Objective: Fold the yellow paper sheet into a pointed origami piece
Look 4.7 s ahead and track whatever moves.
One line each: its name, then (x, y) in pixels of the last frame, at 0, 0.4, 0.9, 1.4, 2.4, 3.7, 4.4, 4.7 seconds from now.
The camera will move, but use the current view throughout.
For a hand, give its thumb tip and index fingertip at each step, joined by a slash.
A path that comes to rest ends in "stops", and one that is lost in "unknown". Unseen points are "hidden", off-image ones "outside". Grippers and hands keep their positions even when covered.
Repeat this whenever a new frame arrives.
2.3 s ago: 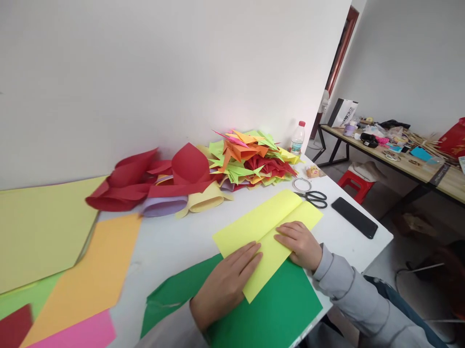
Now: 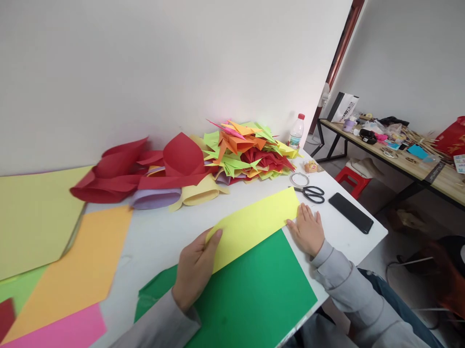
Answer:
bright yellow paper sheet: (253, 227) (240, 224) (255, 272) (239, 318) (258, 274) (270, 255) (266, 258) (265, 256)
left hand: (225, 231)/(228, 230) (207, 222)/(210, 219) (182, 242)/(187, 242) (181, 255)/(183, 262) (201, 228)/(205, 235) (264, 236)/(267, 225) (249, 224)/(253, 219) (249, 224)/(253, 219)
right hand: (287, 221)/(297, 206) (300, 207)/(300, 202) (292, 214)/(277, 226) (275, 251)/(256, 241) (271, 218)/(272, 216) (271, 205)/(273, 188) (270, 215)/(259, 214) (267, 223)/(258, 227)

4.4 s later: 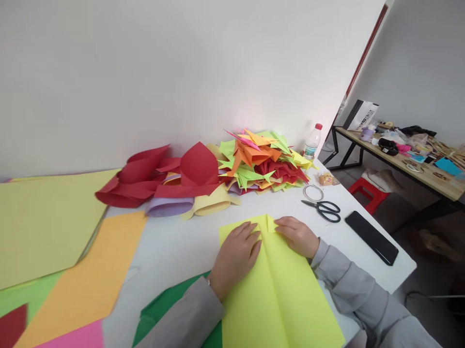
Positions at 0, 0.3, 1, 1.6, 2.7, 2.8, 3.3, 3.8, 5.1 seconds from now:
right hand: (282, 232)/(270, 230) (278, 242)/(267, 244) (283, 242)/(267, 235) (281, 239)/(268, 236) (280, 244)/(266, 242) (279, 244)/(266, 243) unknown

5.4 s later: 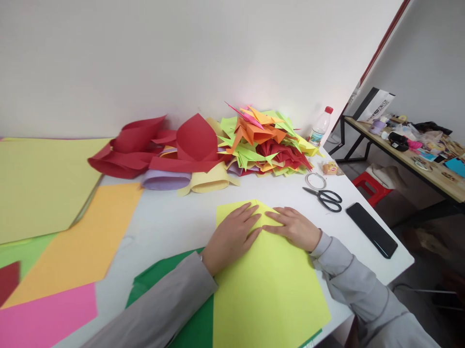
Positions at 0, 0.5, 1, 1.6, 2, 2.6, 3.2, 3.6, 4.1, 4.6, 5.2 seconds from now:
left hand: (260, 228)/(262, 216) (256, 222)/(259, 209) (256, 222)/(263, 209) (256, 223)/(260, 209) (256, 223)/(262, 208) (257, 224)/(256, 210) (257, 223)/(256, 209) (256, 223)/(256, 207) (256, 223)/(260, 209) stops

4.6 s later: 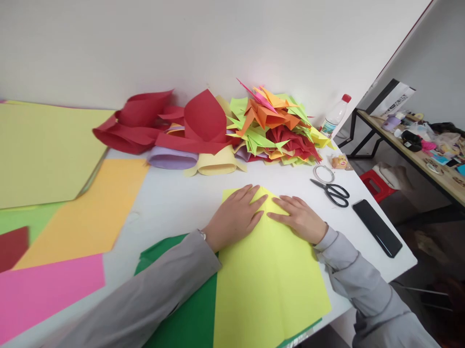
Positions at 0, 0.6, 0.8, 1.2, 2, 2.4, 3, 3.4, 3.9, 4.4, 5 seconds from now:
left hand: (262, 211)/(266, 196) (263, 212)/(266, 197) (264, 213)/(266, 196) (265, 213)/(266, 197) (265, 212)/(267, 199) (251, 195)/(246, 190) (259, 189)/(250, 183) (251, 216)/(263, 207) (251, 223)/(265, 215) (256, 226)/(268, 217) (255, 228)/(268, 218)

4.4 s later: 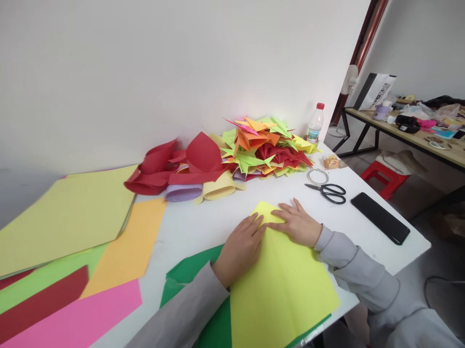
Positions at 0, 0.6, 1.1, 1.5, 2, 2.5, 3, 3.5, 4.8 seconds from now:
right hand: (285, 227)/(266, 225) (285, 228)/(267, 226) (288, 227)/(267, 226) (287, 228)/(267, 225) (287, 227)/(267, 226) (286, 228)/(266, 224) (283, 228)/(265, 225) (274, 233)/(265, 222) (271, 237)/(264, 226)

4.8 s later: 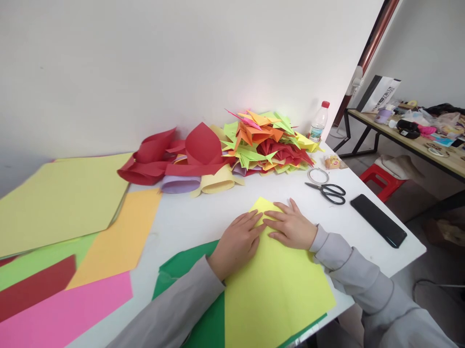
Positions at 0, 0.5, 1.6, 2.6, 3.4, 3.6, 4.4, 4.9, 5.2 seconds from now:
left hand: (257, 233)/(267, 227) (257, 232)/(268, 226) (257, 221)/(266, 210) (261, 220)/(263, 205) (260, 217)/(264, 200) (259, 218)/(265, 202) (241, 237)/(250, 216) (227, 273)/(234, 246) (250, 236)/(246, 234)

